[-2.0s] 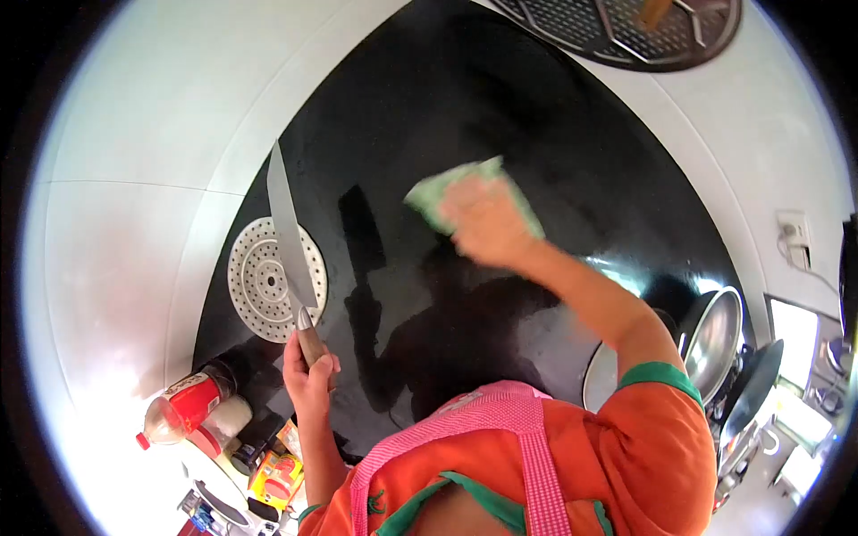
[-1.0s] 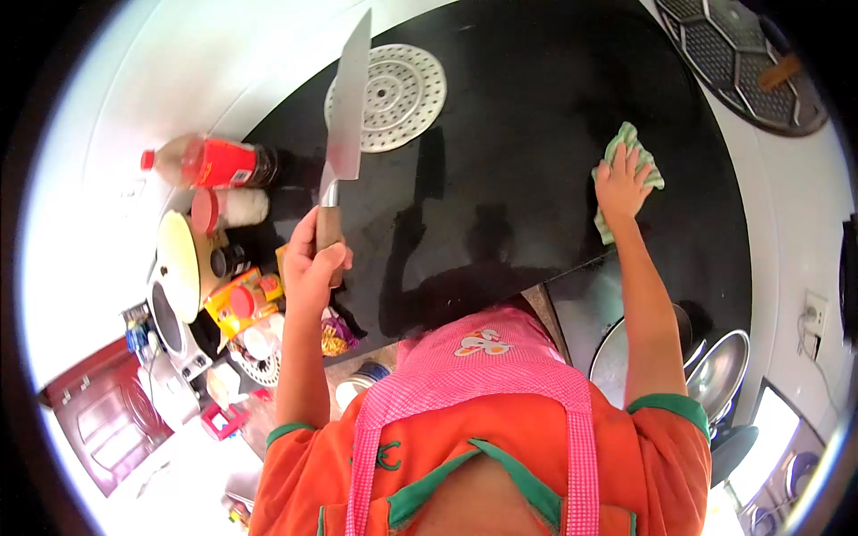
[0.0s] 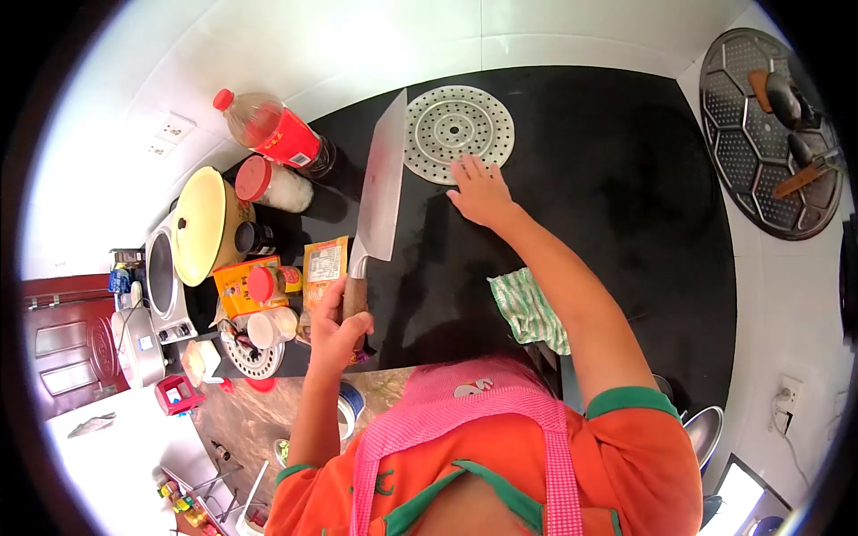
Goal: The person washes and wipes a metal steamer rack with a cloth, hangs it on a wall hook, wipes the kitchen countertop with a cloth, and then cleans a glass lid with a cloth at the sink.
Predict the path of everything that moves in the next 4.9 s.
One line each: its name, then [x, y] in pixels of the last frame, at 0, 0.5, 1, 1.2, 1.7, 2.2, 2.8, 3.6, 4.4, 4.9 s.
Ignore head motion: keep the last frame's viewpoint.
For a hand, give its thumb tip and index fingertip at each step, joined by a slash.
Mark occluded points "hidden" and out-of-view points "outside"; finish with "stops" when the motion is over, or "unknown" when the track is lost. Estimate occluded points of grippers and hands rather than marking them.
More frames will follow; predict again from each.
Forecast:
cleaver with wooden handle: [375, 218] [404, 191] [428, 185] [413, 179] [399, 154] [327, 168] [403, 156] [416, 143] [402, 146] [408, 139]
green striped cloth: [528, 308] [528, 308] [542, 246] [598, 132] [446, 211] [518, 110] [502, 221] [584, 324] [426, 318] [564, 360]
round perforated metal steamer rack: [456, 133] [650, 249] [665, 265] stops
left hand: [363, 317]/[354, 275] [387, 284]/[380, 246] [401, 269]/[395, 228] [393, 259]/[387, 223] [387, 223]/[377, 191] [324, 242]/[317, 214] [395, 212]/[386, 195] [404, 190]/[397, 175] [385, 189]/[375, 178] [588, 294]/[603, 272]
right hand: [454, 192]/[458, 164] [615, 298]/[642, 280] [538, 257]/[539, 226] [587, 130]/[603, 118] [427, 221]/[413, 200] [500, 112]/[506, 102] [491, 239]/[482, 212] [604, 327]/[602, 313] [411, 341]/[394, 334] [587, 371]/[582, 358]

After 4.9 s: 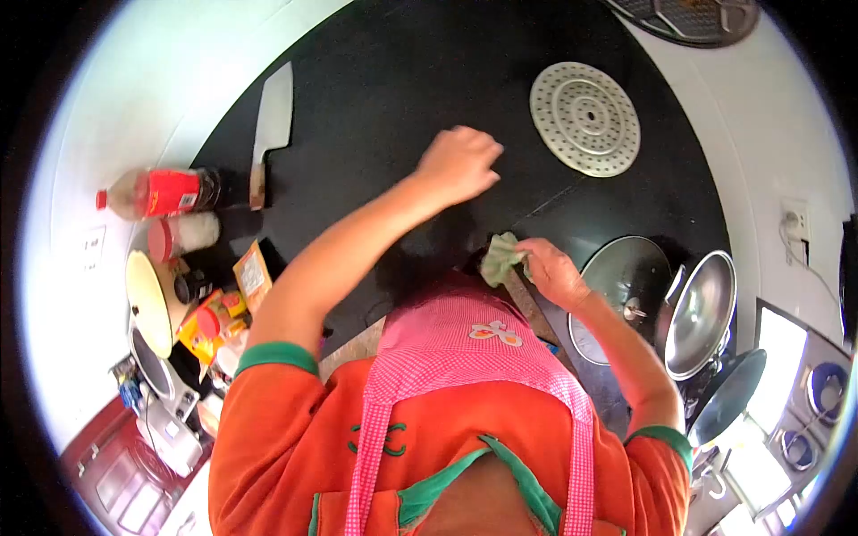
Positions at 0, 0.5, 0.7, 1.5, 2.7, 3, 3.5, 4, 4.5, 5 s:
green striped cloth: [505, 259] [551, 263] [546, 251] [559, 223] [461, 99] [663, 163] [645, 171] [673, 124] [665, 203] [627, 250]
round perforated metal steamer rack: [586, 118] [587, 120] [587, 119] [543, 99] [333, 206] [337, 212] [344, 216] [348, 224] stops
left hand: [491, 179]/[496, 149] [576, 167]/[578, 160] [581, 172]/[592, 162] [540, 153]/[549, 117] [369, 252]/[348, 219] [370, 252]/[350, 221] [380, 248]/[363, 217] [442, 248]/[440, 218] [520, 224]/[526, 200] [675, 316]/[666, 291]
right hand: [530, 261]/[518, 249] [573, 248]/[558, 236] [568, 233]/[557, 221] [541, 250]/[544, 222] [447, 119]/[446, 104] [658, 151]/[669, 148] [622, 166]/[633, 152] [667, 112]/[680, 108] [642, 181]/[666, 197] [590, 289]/[609, 272]

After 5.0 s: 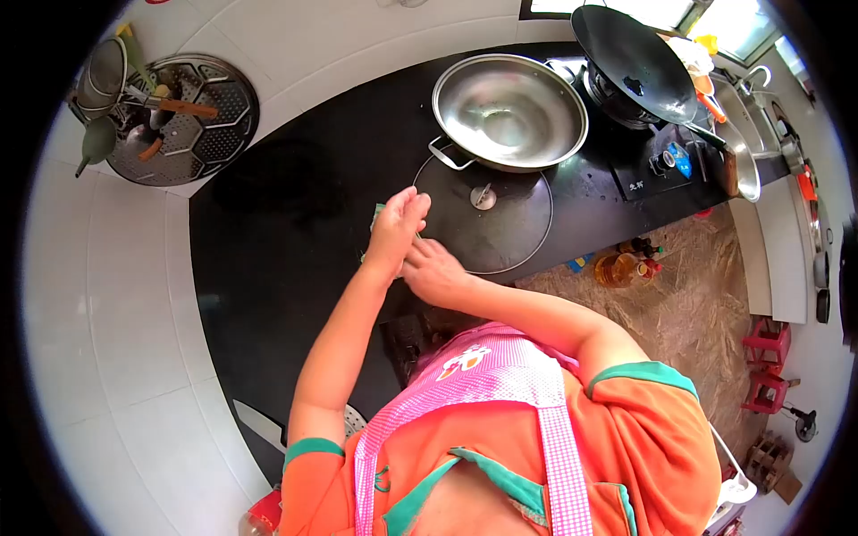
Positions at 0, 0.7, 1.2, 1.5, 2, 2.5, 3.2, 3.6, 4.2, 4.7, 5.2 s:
green striped cloth: [381, 230] [399, 245] [399, 245] [399, 245] [399, 245] [399, 245] [399, 245] [399, 245] [399, 228] [533, 183] [515, 181]
steel pot with two handles: [509, 113] [518, 101] [443, 89] [463, 152] [295, 264] [269, 334] [282, 327] [291, 320] stops
glass lid with metal knob: [483, 205] [483, 205] [483, 205] [483, 205] [483, 205] [479, 201] [552, 123] [616, 189] [673, 276] [711, 298] [741, 321]
left hand: [424, 196]/[418, 193] [460, 133]/[467, 124] [395, 204]/[391, 175] [434, 275]/[426, 240] [339, 369]/[320, 350] [322, 403]/[314, 396] [327, 392]/[319, 382] [390, 378]/[391, 363] [430, 240]/[409, 221] [545, 207]/[541, 186] [642, 219]/[643, 200]
right hand: [410, 273]/[395, 253] [500, 217]/[485, 202] [532, 107]/[495, 109] [518, 117]/[483, 118] [466, 179]/[449, 177] [481, 189]/[475, 184] [554, 114]/[543, 109] [625, 174]/[619, 165] [690, 270]/[685, 259] [732, 290]/[730, 281] [766, 317]/[765, 311]

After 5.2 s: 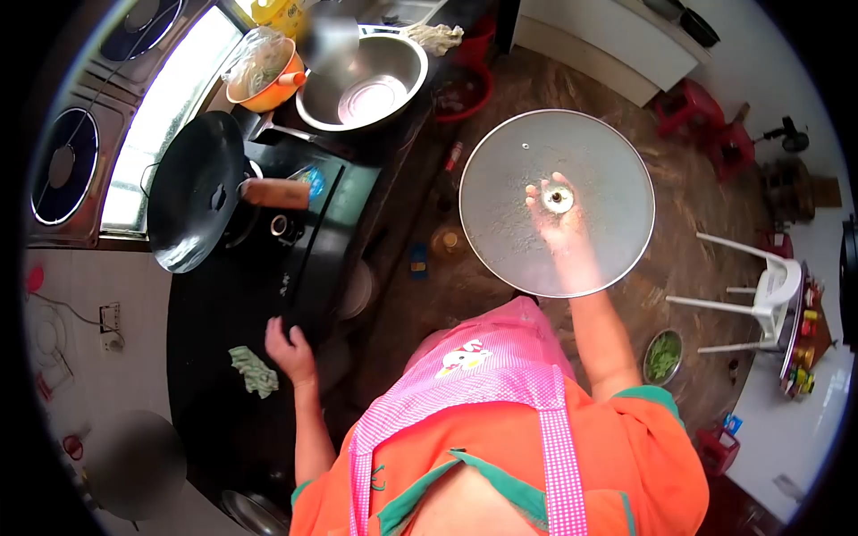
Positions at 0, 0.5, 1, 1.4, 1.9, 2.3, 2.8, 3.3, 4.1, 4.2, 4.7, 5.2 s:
glass lid with metal knob: [558, 202] [648, 120] outside outside outside outside outside outside outside outside outside outside
beige dishcloth: [432, 38] [432, 38] [432, 38] [430, 40] [438, 21] outside outside outside outside outside outside outside
left hand: [294, 329]/[279, 318] [620, 121]/[624, 128] [501, 11]/[489, 5] outside outside outside outside outside outside outside outside outside
right hand: [566, 181]/[556, 177] [652, 106]/[645, 101] [525, 29]/[516, 21] [422, 21]/[417, 20] [439, 1]/[424, 0] outside outside outside outside outside outside outside

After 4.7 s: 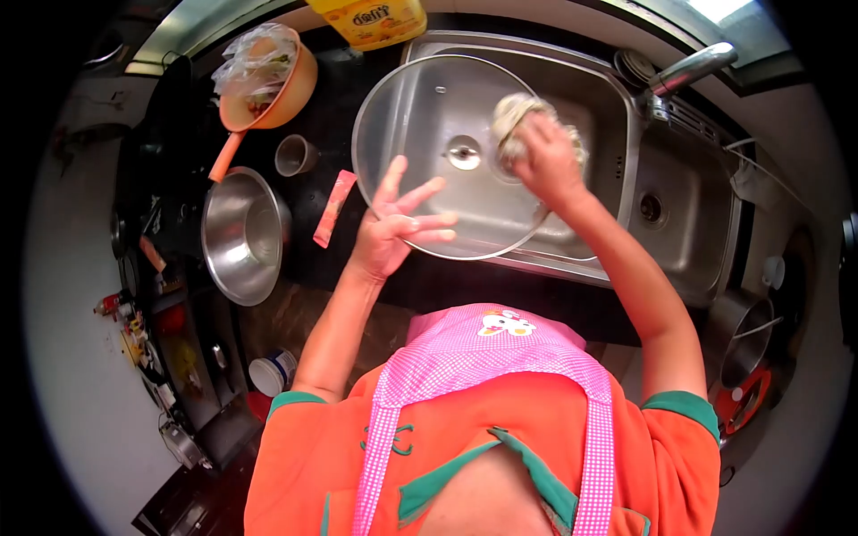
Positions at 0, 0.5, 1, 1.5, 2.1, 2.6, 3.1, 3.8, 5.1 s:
glass lid with metal knob: [456, 155] [476, 156] [479, 150] [443, 131] [491, 167] [503, 140] [486, 143] [466, 120] [504, 171]
beige dishcloth: [531, 130] [405, 171] [443, 128] [531, 128] [553, 159] [556, 143] [513, 67] [547, 131] [546, 92]
left hand: [413, 227]/[403, 160] [423, 193]/[426, 160] [416, 180]/[429, 147] [396, 189]/[390, 142] [420, 200]/[424, 167] [489, 217]/[518, 173] [456, 203]/[444, 133] [413, 158]/[401, 119] [409, 162]/[437, 136]
right hand: [513, 155]/[518, 132] [410, 206]/[387, 180] [418, 164]/[417, 135] [527, 167]/[529, 140] [599, 153]/[563, 132] [556, 137]/[554, 116] [474, 53]/[484, 46] [517, 160]/[533, 129] [502, 128]/[488, 98]

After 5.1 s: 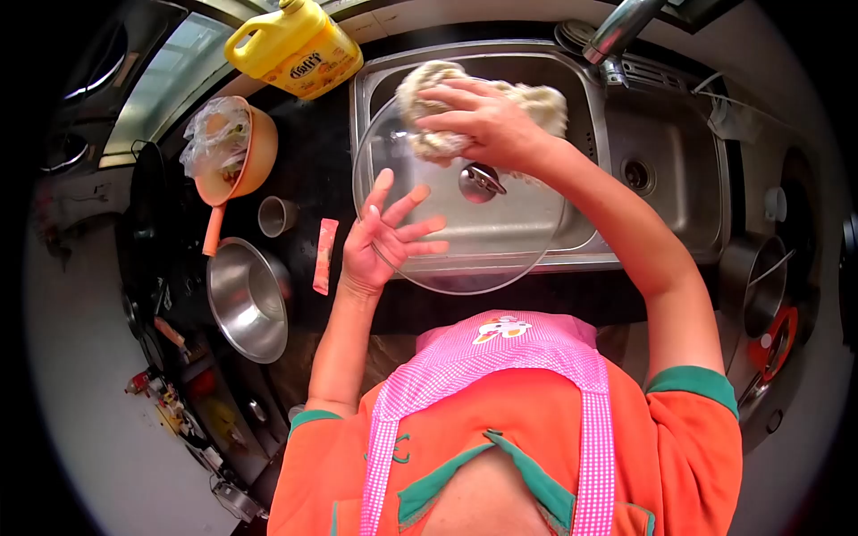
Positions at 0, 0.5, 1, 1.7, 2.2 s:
glass lid with metal knob: [463, 188] [436, 184] [428, 165] [444, 168] [439, 169]
beige dishcloth: [463, 107] [496, 118] [526, 126] [398, 121] [403, 112]
left hand: [368, 207]/[390, 172] [336, 220]/[354, 186] [375, 219]/[360, 169] [423, 210]/[423, 161] [418, 206]/[414, 154]
right hand: [449, 147]/[424, 123] [498, 137]/[499, 81] [518, 124]/[526, 101] [397, 156]/[385, 126] [406, 144]/[407, 114]

